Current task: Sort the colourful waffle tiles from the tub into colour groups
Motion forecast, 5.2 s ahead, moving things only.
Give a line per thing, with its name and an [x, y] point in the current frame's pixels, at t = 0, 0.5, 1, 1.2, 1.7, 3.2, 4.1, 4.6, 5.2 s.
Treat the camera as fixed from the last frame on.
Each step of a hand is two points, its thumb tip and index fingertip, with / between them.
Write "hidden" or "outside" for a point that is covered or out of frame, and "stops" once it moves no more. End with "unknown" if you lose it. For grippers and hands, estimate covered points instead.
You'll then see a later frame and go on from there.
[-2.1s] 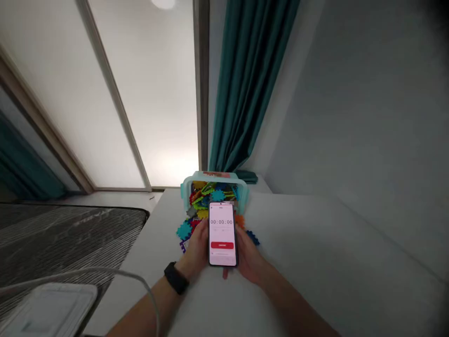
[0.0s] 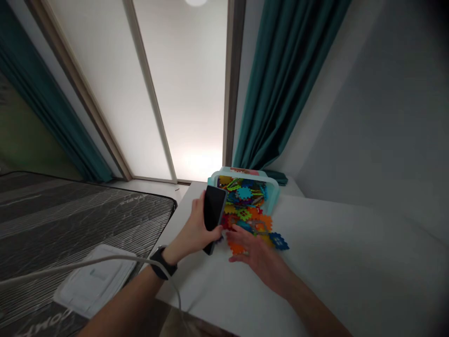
black smartphone: [213, 215] [144, 224] [144, 230] [144, 233] stops
lime green window waffle tile: [243, 214] [243, 214] [243, 214] [243, 214] [243, 214] [243, 214] [244, 218] [250, 224] [248, 223]
left hand: [220, 227]/[206, 190] [151, 229]/[144, 217] unknown
right hand: [256, 233]/[234, 228] [252, 232]/[242, 227] [256, 222]/[249, 219] [267, 215]/[261, 213] [274, 223]/[266, 220] [259, 224]/[252, 222] [254, 220]/[250, 227] [255, 220]/[258, 220] [251, 222]/[254, 221]

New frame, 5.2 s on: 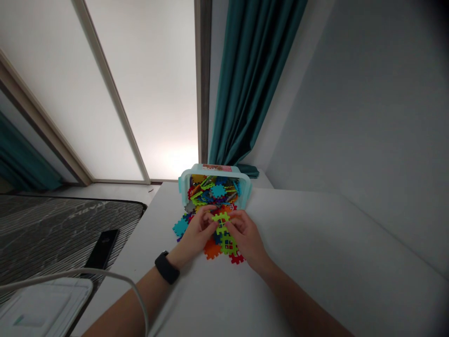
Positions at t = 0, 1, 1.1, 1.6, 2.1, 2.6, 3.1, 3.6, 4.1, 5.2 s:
lime green window waffle tile: [222, 223] [219, 218] [220, 218] [221, 222] [224, 223] [264, 223] [272, 221] [268, 205] [267, 199] [267, 199]
left hand: [218, 221]/[216, 210] [216, 228]/[217, 209] [217, 229]/[218, 210] [217, 232]/[217, 212] [220, 234]/[216, 218] [221, 236]/[229, 225] [222, 237]/[230, 228] [222, 237]/[231, 230] [222, 236]/[230, 230] [203, 220]/[205, 222]
right hand: [224, 222]/[227, 220] [224, 230]/[223, 207] [225, 229]/[223, 208] [227, 228]/[224, 211] [227, 233]/[220, 215] [266, 231]/[262, 221] [277, 231]/[271, 219] [266, 220]/[262, 207] [264, 211]/[261, 201] [227, 224]/[223, 222]

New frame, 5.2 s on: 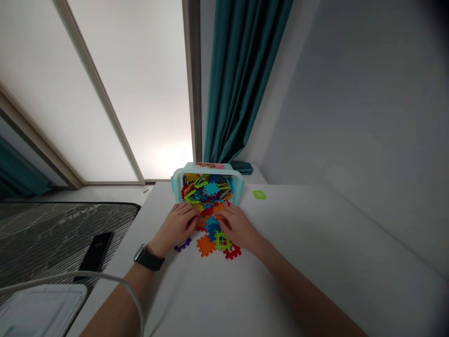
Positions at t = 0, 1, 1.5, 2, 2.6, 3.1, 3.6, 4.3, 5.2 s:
lime green window waffle tile: [222, 241] [221, 220] [216, 227] [219, 223] [219, 222] [222, 220] [221, 222] [215, 225] [219, 228]
left hand: [197, 219]/[200, 220] [213, 221]/[213, 217] [210, 217]/[216, 219] [218, 236]/[217, 216] [216, 232]/[214, 217] [215, 232]/[212, 216] [214, 232]/[213, 215] [212, 217]/[211, 217] [215, 219]/[214, 220]
right hand: [222, 221]/[217, 219] [225, 224]/[224, 228] [221, 238]/[217, 218] [225, 234]/[221, 214] [225, 233]/[223, 210] [227, 230]/[223, 209] [226, 233]/[225, 214] [222, 235]/[218, 217] [225, 237]/[219, 227]

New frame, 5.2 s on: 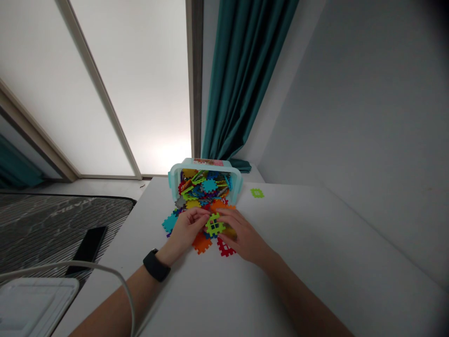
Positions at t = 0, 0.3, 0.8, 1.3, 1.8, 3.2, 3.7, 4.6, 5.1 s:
lime green window waffle tile: [215, 225] [219, 220] [242, 216] [260, 195] stops
turquoise solid waffle tile: [209, 185] [209, 185] [209, 185] [209, 185] [209, 185] [208, 185] [216, 189] [210, 217] [211, 213]
left hand: [211, 215]/[210, 217] [216, 233]/[215, 213] [212, 229]/[217, 219] [211, 228]/[217, 223] [210, 228]/[218, 223] [186, 208]/[191, 203] [190, 210]/[196, 205] [205, 211]/[206, 211] [205, 212]/[205, 215]
right hand: [221, 234]/[215, 224] [224, 231]/[219, 220] [247, 223]/[241, 213] [263, 200]/[259, 195] [264, 200]/[259, 197] [212, 200]/[204, 190] [215, 196]/[210, 195] [221, 222]/[213, 219] [215, 218]/[216, 220]

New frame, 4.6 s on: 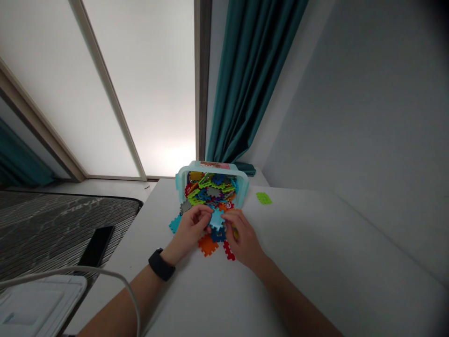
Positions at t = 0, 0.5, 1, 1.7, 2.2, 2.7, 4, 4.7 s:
turquoise solid waffle tile: [217, 219] [218, 216] [217, 217] [219, 217] [221, 218] [219, 222] [256, 218] [273, 211]
left hand: [213, 214]/[213, 213] [213, 214]/[212, 217] [215, 223]/[213, 206] [212, 228]/[213, 211] [214, 228]/[216, 211] [212, 217]/[213, 214] [214, 222]/[215, 221] [218, 227]/[221, 227]
right hand: [228, 224]/[220, 221] [222, 221]/[223, 223] [225, 220]/[222, 210] [227, 228]/[222, 206] [229, 223]/[221, 209] [222, 226]/[219, 214] [261, 226]/[254, 216] [277, 215]/[270, 203]

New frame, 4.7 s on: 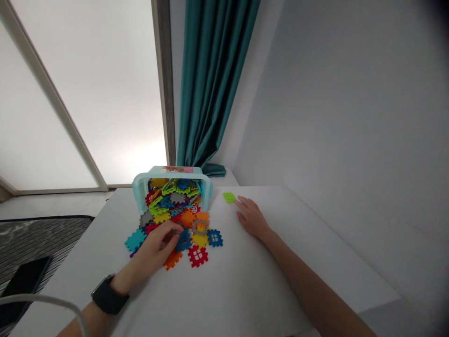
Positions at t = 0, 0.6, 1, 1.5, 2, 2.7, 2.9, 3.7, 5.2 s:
turquoise solid waffle tile: [237, 209] [248, 203] [248, 203] [245, 202] [239, 197] stops
turquoise solid waffle tile: [135, 241] [135, 241] [135, 241] [135, 241] [135, 241] hidden hidden [138, 240] [187, 223]
left hand: [179, 236]/[183, 234] [182, 241]/[188, 242] [181, 241]/[188, 242] [182, 243]/[187, 244] [180, 242]/[187, 243] [164, 228]/[170, 229] [152, 222]/[158, 221] [139, 222]/[139, 227] [181, 233]/[187, 212]
right hand: [241, 212]/[235, 201] [227, 204]/[224, 194] [226, 205]/[222, 195] [243, 213]/[240, 202] [240, 209]/[236, 200] [213, 217]/[205, 210] [189, 226]/[181, 220] [186, 241]/[176, 234] [191, 223]/[193, 230]

